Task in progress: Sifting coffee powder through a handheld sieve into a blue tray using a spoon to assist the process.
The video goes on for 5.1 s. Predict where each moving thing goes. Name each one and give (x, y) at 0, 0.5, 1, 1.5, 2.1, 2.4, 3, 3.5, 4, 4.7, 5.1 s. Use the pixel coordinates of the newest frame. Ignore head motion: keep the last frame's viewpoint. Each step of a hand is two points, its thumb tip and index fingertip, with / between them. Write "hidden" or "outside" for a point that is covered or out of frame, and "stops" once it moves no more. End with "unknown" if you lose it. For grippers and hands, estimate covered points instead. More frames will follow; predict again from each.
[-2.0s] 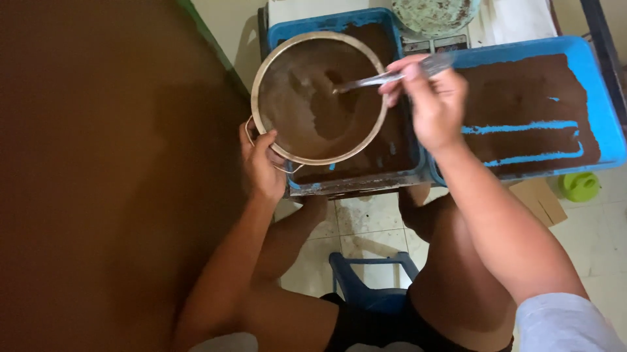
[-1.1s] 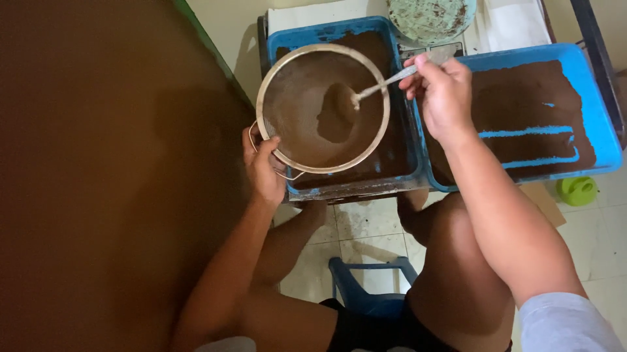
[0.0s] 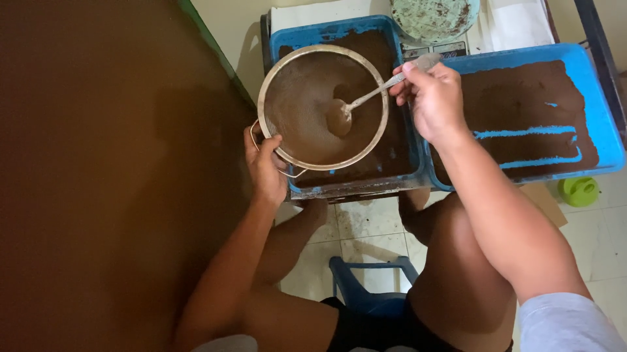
metal spoon: (378, 90) (372, 98) (366, 77) (356, 124) (363, 91) (370, 87) (366, 88) (364, 85) (359, 90) (369, 96) (373, 87)
right hand: (406, 66)/(405, 74) (411, 70)/(399, 82) (376, 87)/(372, 90) (372, 116)/(364, 123) (383, 100)/(370, 103) (386, 94)/(375, 97) (378, 97)/(373, 101) (372, 93)/(368, 96) (368, 102)/(361, 99) (389, 98)/(379, 102) (391, 93)/(379, 93)

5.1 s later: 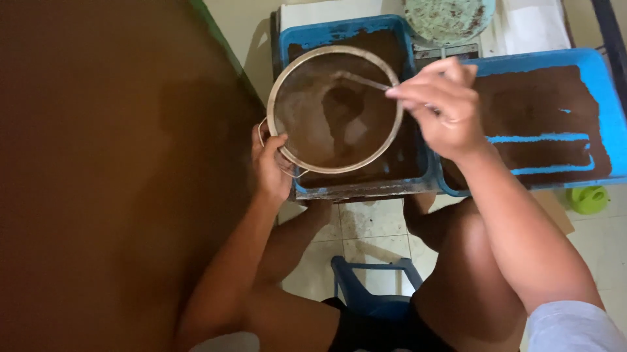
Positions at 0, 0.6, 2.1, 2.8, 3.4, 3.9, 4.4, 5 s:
metal spoon: (385, 89) (383, 101) (377, 112) (371, 115) (372, 116) (378, 116) (371, 109) (359, 97)
right hand: (403, 95)/(391, 95) (403, 103)/(395, 105) (410, 87)/(430, 57) (419, 136)/(423, 81) (478, 91)/(510, 48) (488, 44)/(538, 8) (396, 115)/(421, 89) (355, 94)/(354, 98)

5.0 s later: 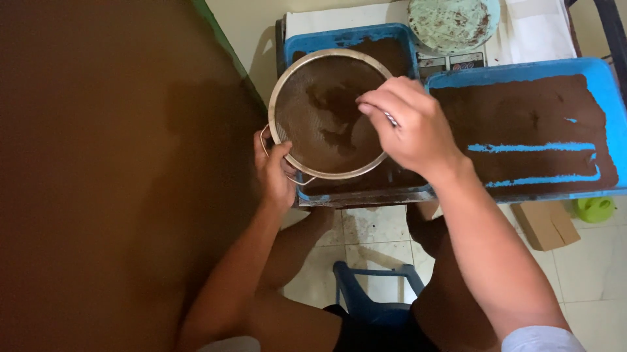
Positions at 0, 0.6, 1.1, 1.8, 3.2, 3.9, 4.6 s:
metal spoon: (364, 105) (371, 80) (364, 102) (366, 110) (368, 106) (374, 110) (387, 94)
right hand: (361, 102)/(359, 106) (379, 93)/(373, 90) (374, 101)/(366, 104) (373, 105)/(366, 113) (379, 102)/(374, 110) (384, 109)/(379, 112) (394, 100)/(391, 102)

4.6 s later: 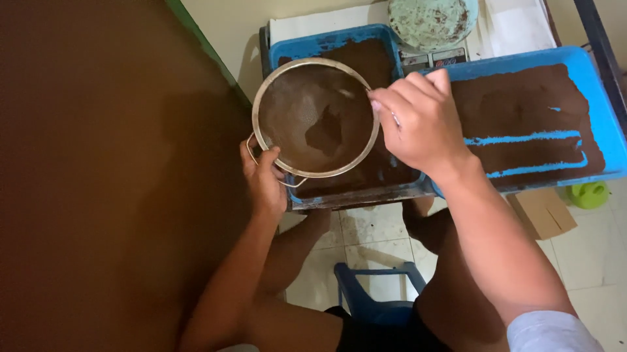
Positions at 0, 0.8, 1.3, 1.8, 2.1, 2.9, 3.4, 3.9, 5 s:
round metal mesh sieve: (315, 117) (318, 118) (322, 124) (322, 125) (328, 127) (335, 131) (342, 136) (342, 134) (332, 124)
metal spoon: (369, 95) (360, 98) (358, 115) (352, 129) (353, 122) (356, 121) (363, 109) (369, 108) (375, 99)
left hand: (276, 150)/(261, 140) (276, 150)/(263, 142) (283, 150)/(268, 141) (292, 149)/(275, 138) (293, 152)/(276, 140) (288, 153)/(278, 143) (291, 156)/(282, 142) (288, 156)/(281, 141) (281, 152)/(275, 141)
right hand: (377, 100)/(374, 102) (369, 101)/(363, 102) (374, 101)/(368, 107) (364, 119)/(361, 129) (365, 114)/(363, 116) (364, 117)/(357, 117) (374, 101)/(371, 102) (386, 108)/(380, 101) (393, 97)/(389, 95)

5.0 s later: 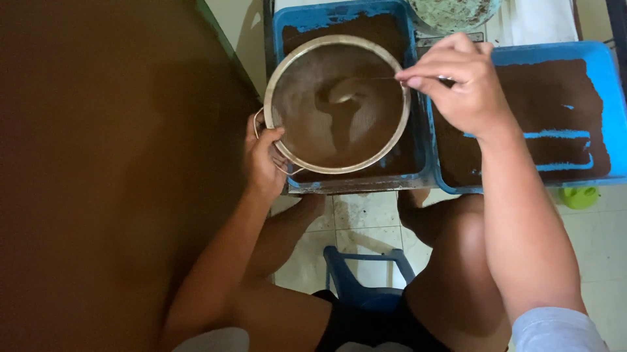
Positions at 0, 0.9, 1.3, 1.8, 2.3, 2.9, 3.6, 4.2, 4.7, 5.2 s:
round metal mesh sieve: (337, 105) (339, 110) (334, 107) (333, 106) (333, 105) (327, 106) (321, 98) (332, 106) (325, 97) (326, 98)
metal spoon: (388, 80) (373, 87) (377, 90) (373, 88) (369, 87) (368, 86) (368, 109) (374, 84) (388, 67) (369, 94)
left hand: (281, 131)/(274, 119) (286, 134)/(276, 121) (285, 134)/(273, 121) (284, 133)/(273, 121) (283, 132)/(271, 122) (281, 131)/(270, 124) (273, 130)/(260, 119) (278, 131)/(272, 117) (279, 128)/(267, 124) (285, 129)/(267, 118)
right hand: (408, 80)/(403, 77) (385, 88)/(379, 86) (389, 86)/(383, 89) (384, 87)/(378, 88) (385, 91)/(378, 91) (386, 90)/(376, 96) (383, 113)/(382, 117) (390, 87)/(380, 91) (405, 78)/(398, 82) (373, 92)/(373, 98)

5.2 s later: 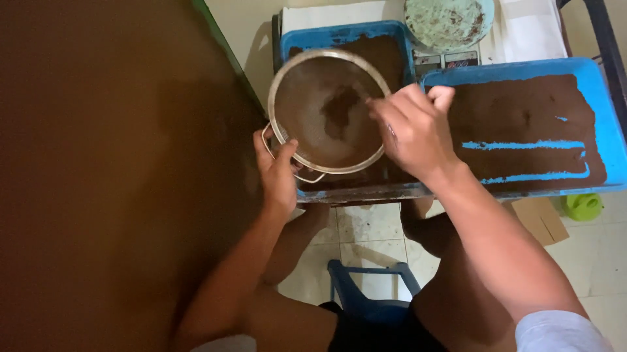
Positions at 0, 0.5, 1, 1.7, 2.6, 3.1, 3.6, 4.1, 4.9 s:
round metal mesh sieve: (331, 111) (332, 113) (338, 115) (334, 96) (344, 104) (349, 109) (347, 107) (339, 104) (340, 106)
metal spoon: (371, 106) (371, 97) (391, 84) (399, 73) (394, 73) (378, 96) (378, 91) (385, 93) (379, 96)
left hand: (293, 140)/(275, 130) (296, 141)/(277, 130) (298, 141)/(281, 129) (296, 135)/(278, 124) (305, 143)/(290, 135) (308, 146)/(294, 136) (305, 145)/(291, 136) stops
right hand: (375, 104)/(375, 110) (380, 103)/(378, 107) (403, 87)/(395, 85) (410, 77)/(403, 76) (403, 96)/(397, 85) (391, 107)/(383, 104) (384, 104)/(383, 104) (397, 107)/(388, 105) (388, 105)/(386, 107)

